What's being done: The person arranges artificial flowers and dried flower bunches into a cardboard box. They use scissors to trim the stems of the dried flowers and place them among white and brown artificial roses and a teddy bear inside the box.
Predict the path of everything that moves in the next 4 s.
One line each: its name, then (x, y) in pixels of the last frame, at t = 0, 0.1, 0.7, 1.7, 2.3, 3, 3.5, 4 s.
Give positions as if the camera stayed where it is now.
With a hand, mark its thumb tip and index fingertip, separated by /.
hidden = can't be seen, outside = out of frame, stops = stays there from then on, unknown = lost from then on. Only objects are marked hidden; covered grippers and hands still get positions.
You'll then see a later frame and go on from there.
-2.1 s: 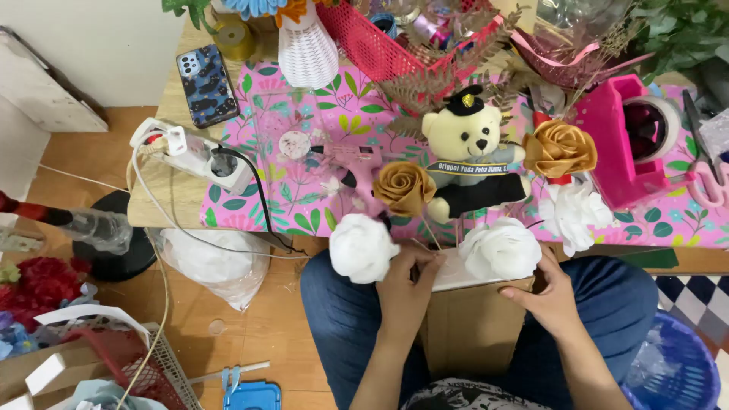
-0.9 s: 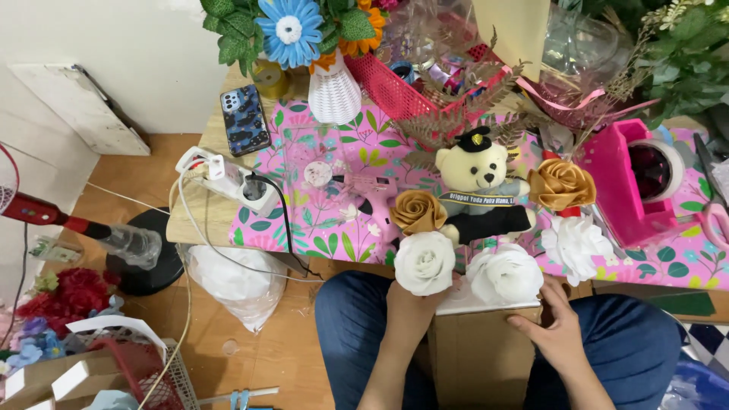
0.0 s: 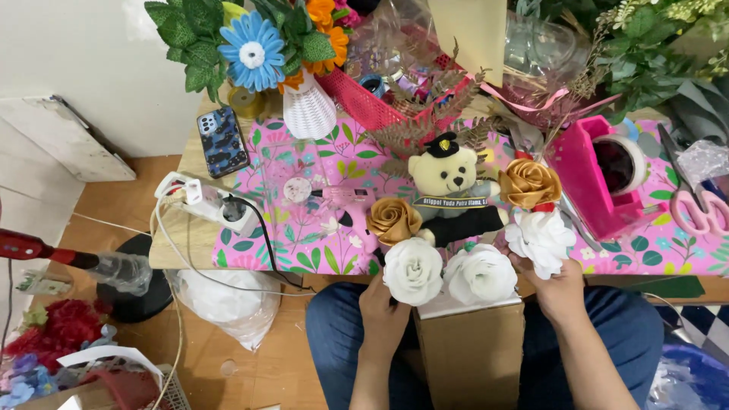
white artificial rose: (412, 271) (426, 276) (400, 273) (405, 287) (390, 273) stops
left hand: (412, 283)/(407, 270) (413, 280)/(415, 274) (425, 263)/(419, 253) (422, 262)/(411, 243) (393, 285)/(370, 250) (401, 279)/(380, 246) (409, 294)/(380, 247) (411, 342)/(340, 264)
right hand: (515, 263)/(519, 246) (515, 263)/(521, 245) (500, 252)/(512, 237) (501, 244)/(513, 241) (535, 275)/(552, 244) (529, 262)/(551, 235) (539, 266)/(576, 217) (622, 272)/(604, 231)

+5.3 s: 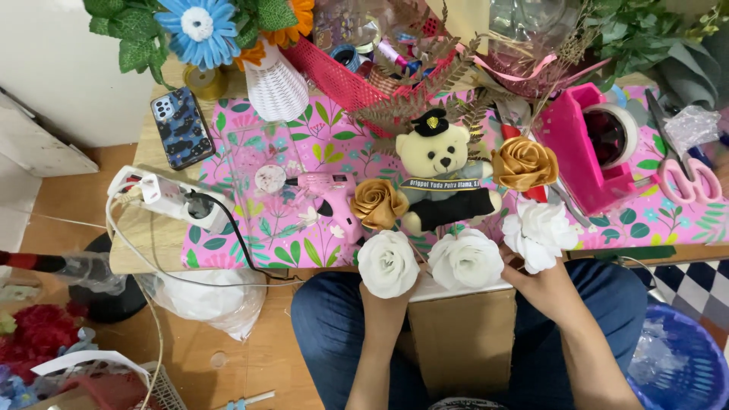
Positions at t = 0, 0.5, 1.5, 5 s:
white artificial rose: (387, 264) (380, 263) (318, 252) (318, 252)
white artificial rose: (539, 232) (536, 229) (472, 215) (472, 215)
left hand: (393, 261)/(389, 251) (385, 254)/(384, 244) (400, 281)/(361, 243) (284, 235)/(291, 234)
right hand: (494, 264)/(498, 253) (493, 254)/(500, 233) (569, 229)/(572, 208) outside

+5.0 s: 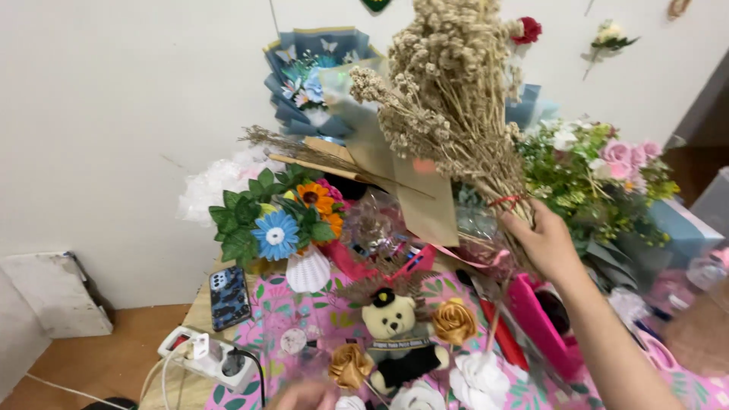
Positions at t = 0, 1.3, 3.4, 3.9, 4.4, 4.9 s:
tied bunch of dried beige flowers: (456, 97) (434, 158) (497, 224) (490, 217) stops
left hand: (331, 396)/(335, 395) (500, 260)/(475, 229) outside/(559, 394) (537, 370)/(526, 339) (548, 395)/(524, 340) (555, 393)/(525, 330)
right hand: (505, 215)/(506, 212) (566, 303)/(570, 290) (506, 277)/(514, 282) (516, 271)/(517, 274) (514, 264)/(517, 267) (506, 289)/(510, 289)

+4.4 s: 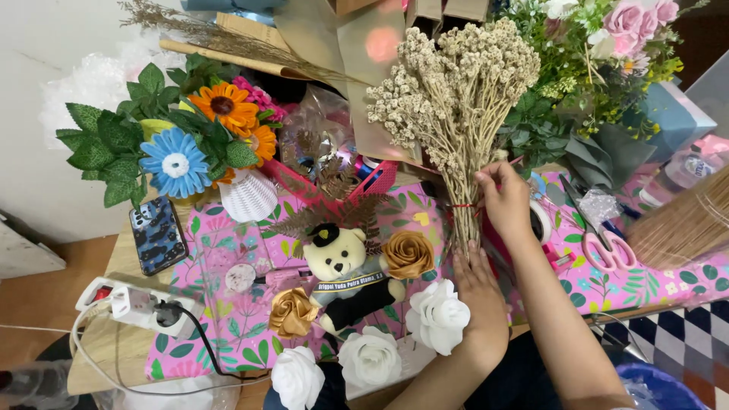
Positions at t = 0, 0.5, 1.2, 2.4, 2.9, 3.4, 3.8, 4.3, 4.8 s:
tied bunch of dried beige flowers: (456, 114) (460, 118) (459, 108) (470, 105) (470, 105) (471, 109) (478, 110) (467, 115) (458, 123)
single dried beige flower sprig: hidden hidden hidden (477, 104) (486, 93) (494, 73) (518, 86) hidden hidden
left hand: (501, 300)/(483, 251) (508, 300)/(484, 244) (482, 279)/(473, 246) (475, 277)/(474, 245) (502, 275)/(485, 232) (483, 266)/(483, 233) (486, 269)/(483, 233) (499, 267)/(485, 234) (496, 269)/(480, 227)
right hand: (478, 174)/(481, 178) (467, 202)/(471, 202) (470, 164)/(470, 165) (487, 145)/(486, 146) (475, 139)/(475, 142) (483, 117)/(493, 126) (504, 143)/(497, 145) (481, 170)/(486, 166) (459, 179)/(466, 179)

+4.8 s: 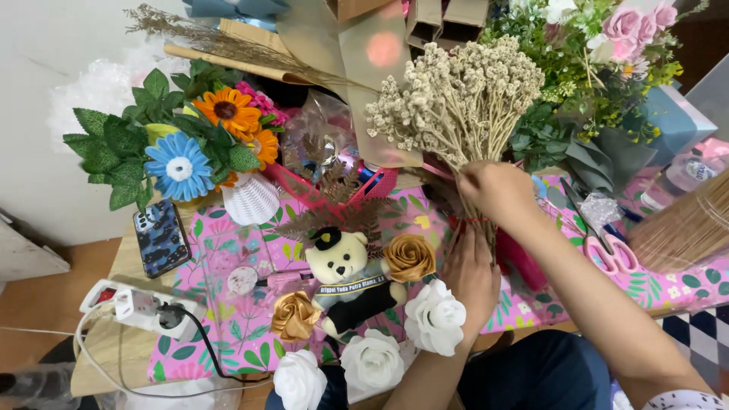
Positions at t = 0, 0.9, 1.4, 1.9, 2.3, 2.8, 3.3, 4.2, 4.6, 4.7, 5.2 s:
cardboard box with teddy bear and rose arrangement: (376, 399) (376, 399) (376, 399) outside outside outside outside outside outside outside outside
tied bunch of dried beige flowers: (458, 123) (466, 147) stops
single dried beige flower sprig: hidden (544, 211) (588, 316) (386, 328) (550, 374) (561, 370) (554, 379) (527, 365) (475, 393) (567, 382) (534, 402)
left hand: (496, 268)/(480, 226) (535, 272)/(522, 246) outside/(484, 397) (384, 408)/(356, 371) outside/(370, 382) outside/(400, 408) outside/(394, 393) outside/(390, 395) outside/(408, 404) outside outside
right hand: (459, 178)/(466, 178) (523, 308)/(515, 300) (496, 375)/(495, 374) (410, 366)/(414, 368) (467, 374)/(463, 368) (477, 383)/(471, 367) (467, 402)/(464, 365) (465, 387)/(466, 366) (459, 394)/(463, 379) (453, 385)/(457, 372) (481, 400)/(488, 395)

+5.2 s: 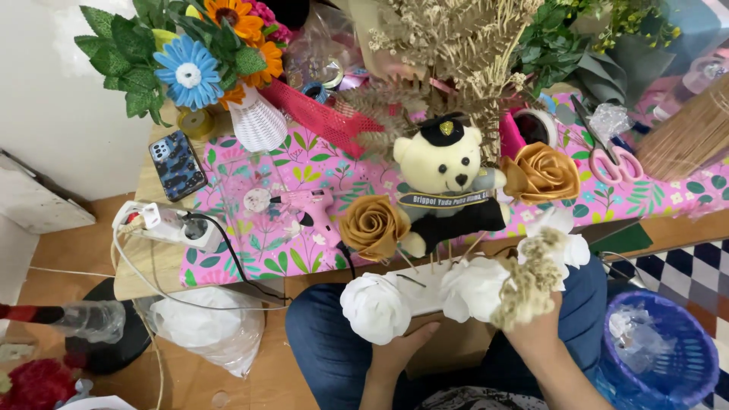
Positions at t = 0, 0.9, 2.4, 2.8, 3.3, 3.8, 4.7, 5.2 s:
cardboard box with teddy bear and rose arrangement: (444, 326) (438, 325) (435, 315) (430, 304) (414, 287) (416, 280) stops
white artificial rose: (473, 289) (473, 289) (473, 289) (473, 289) (473, 289) (473, 289) (387, 217) (394, 205)
single dried beige flower sprig: (530, 279) (541, 255) (503, 254) (495, 239) (457, 214) (446, 211) stops
left hand: (436, 326)/(437, 315) (428, 325)/(412, 300) (420, 314)/(391, 283) (418, 298)/(386, 261) (400, 286)/(358, 253) (372, 299)/(336, 274) (388, 249)/(384, 250) (389, 247)/(392, 248)
right hand: (481, 284)/(487, 278) (469, 284)/(477, 290) (467, 273)/(466, 275) (459, 265)/(460, 258) (437, 244)/(433, 242) (516, 213)/(517, 200) (438, 239)/(429, 234) (435, 237)/(433, 231)

